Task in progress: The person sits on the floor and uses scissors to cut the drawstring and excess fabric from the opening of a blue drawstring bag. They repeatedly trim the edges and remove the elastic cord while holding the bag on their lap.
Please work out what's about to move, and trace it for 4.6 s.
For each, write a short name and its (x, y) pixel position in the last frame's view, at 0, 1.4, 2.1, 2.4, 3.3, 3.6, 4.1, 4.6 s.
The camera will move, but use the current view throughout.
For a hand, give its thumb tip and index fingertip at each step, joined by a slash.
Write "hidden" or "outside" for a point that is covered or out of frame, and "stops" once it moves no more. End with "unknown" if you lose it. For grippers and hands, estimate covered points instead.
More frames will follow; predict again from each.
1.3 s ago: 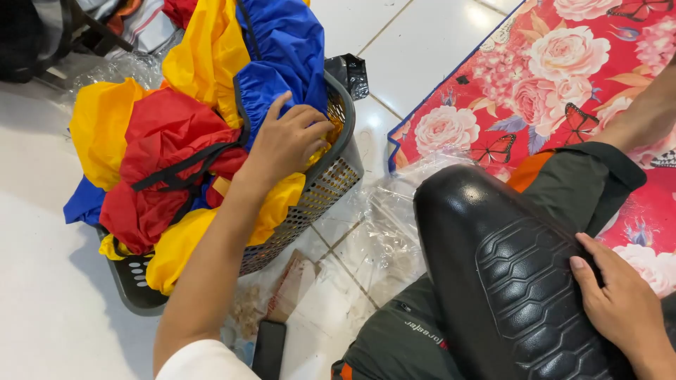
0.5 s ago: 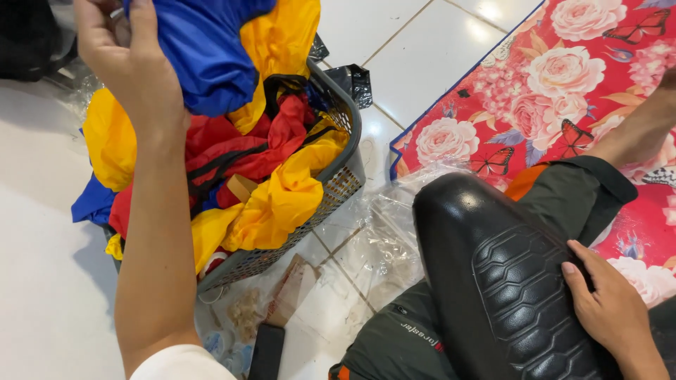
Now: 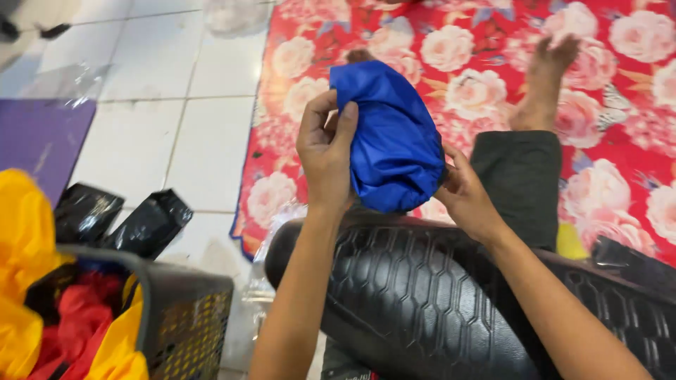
blue fabric bag with black elastic trim: (389, 137) (460, 150) (464, 147) (475, 149) (448, 156) (454, 158) (454, 177) (446, 178)
left hand: (355, 107)/(346, 97) (453, 194)/(443, 165) (455, 184)/(448, 169) (440, 170)/(443, 164) (419, 153)/(428, 158) (427, 159)/(435, 164) (444, 169)/(450, 176) (446, 181)/(448, 185)
right hand: (425, 187)/(434, 141) (494, 179)/(496, 178) (504, 176)/(501, 173) (497, 176)/(498, 173) (466, 195)/(466, 187) (452, 190)/(460, 182) (492, 187)/(486, 200) (489, 184)/(469, 199)

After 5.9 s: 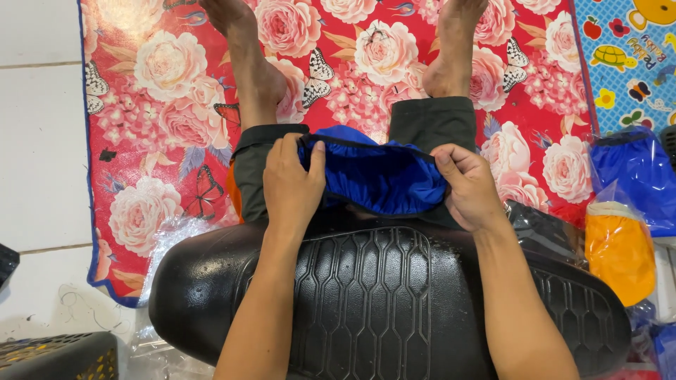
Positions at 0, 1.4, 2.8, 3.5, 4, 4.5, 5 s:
blue fabric bag with black elastic trim: (375, 171) (363, 164) (366, 150) (357, 163) (357, 160) (338, 158) (339, 155)
left hand: (317, 143)/(308, 146) (378, 176)/(390, 155) (325, 146)/(347, 134) (330, 145)/(327, 168) (324, 142)/(322, 164) (283, 131)/(286, 153) (269, 116)/(281, 140)
right hand: (438, 150)/(429, 161) (440, 155)/(415, 176) (410, 159)/(419, 166) (434, 157)/(428, 180) (414, 150)/(404, 157) (401, 166)/(405, 155) (413, 159)/(400, 167)

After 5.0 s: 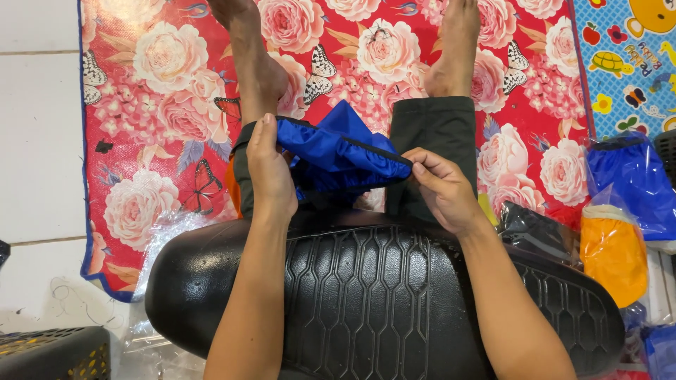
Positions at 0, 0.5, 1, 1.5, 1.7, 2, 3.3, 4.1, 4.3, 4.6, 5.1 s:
blue fabric bag with black elastic trim: (340, 154) (353, 156) (377, 132) (373, 142) (375, 158) (369, 170) (405, 173) (410, 177) (408, 178) (405, 173) (365, 129)
left hand: (270, 112)/(282, 137) (289, 110)/(293, 100) (404, 195)/(395, 171) (389, 171)/(390, 164) (376, 155)/(384, 164) (360, 145)/(367, 165) (372, 191)/(373, 180) (376, 180)/(385, 166) (380, 184)/(384, 172) (382, 172)/(385, 155) (374, 157)/(374, 136)
right hand: (413, 160)/(400, 167) (426, 159)/(414, 154) (445, 146)/(445, 135) (433, 152)/(437, 133) (426, 153)/(429, 135) (408, 160)/(405, 155) (492, 143)/(481, 165) (470, 134)/(475, 158) (467, 131)/(465, 154) (473, 128)/(473, 132) (387, 169)/(392, 159)

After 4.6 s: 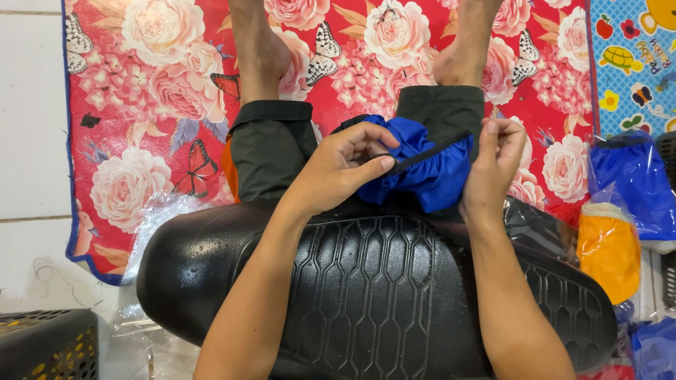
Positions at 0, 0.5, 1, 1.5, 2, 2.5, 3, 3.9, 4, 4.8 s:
blue fabric bag with black elastic trim: (414, 164) (377, 113) (380, 119) (372, 126) (373, 131) (365, 131) (361, 134) stops
left hand: (392, 162)/(395, 144) (385, 145)/(385, 122) (393, 158)/(401, 133) (403, 169)/(409, 143) (403, 174)/(407, 154) (396, 168)/(389, 152) (395, 171)/(381, 157) (391, 177)/(389, 165) (390, 175)/(388, 165) (386, 176)/(383, 161)
right hand: (489, 121)/(487, 125) (398, 158)/(403, 148) (408, 156)/(407, 155) (414, 163)/(413, 163) (417, 169)/(441, 173) (408, 162)/(420, 155) (395, 161)/(396, 159) (404, 157)/(403, 163) (403, 162)/(403, 166) (395, 162)/(397, 163)

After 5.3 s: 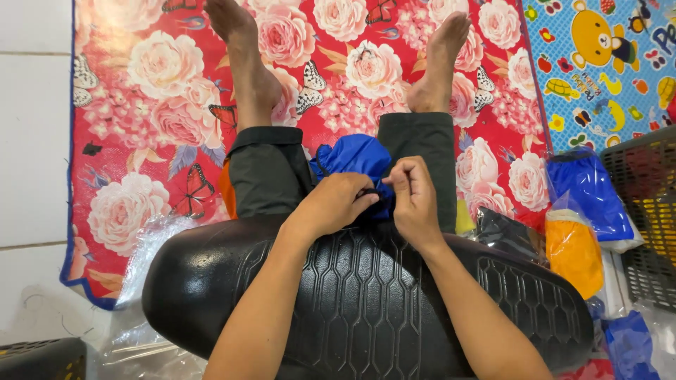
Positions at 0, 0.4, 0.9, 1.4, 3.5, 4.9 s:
blue fabric bag with black elastic trim: (355, 167) (361, 173) (367, 175) (370, 178) (340, 189) (332, 149)
left hand: (371, 197)/(370, 191) (382, 204)/(379, 196) (378, 194)/(379, 185) (366, 182)/(368, 175) (370, 201)/(373, 196) (358, 184)/(356, 173)
right hand: (400, 167)/(391, 177) (578, 349)/(570, 353) outside (450, 372)/(450, 350) unknown

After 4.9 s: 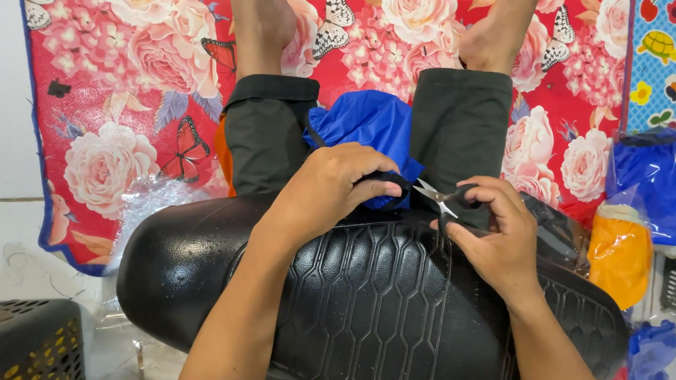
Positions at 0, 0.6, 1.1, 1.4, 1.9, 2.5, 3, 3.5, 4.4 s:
black-handled scissors: (444, 201) (432, 203) (432, 203) (432, 203) (434, 203) (434, 202) (432, 201) (431, 202) (472, 188)
right hand: (441, 221)/(464, 204) (432, 221)/(453, 201) (434, 220)/(452, 203) (434, 219)/(454, 202) (437, 216)/(456, 205) (436, 221)/(454, 205) (434, 218)/(453, 203) (435, 218)/(452, 204) (446, 201)/(458, 190)

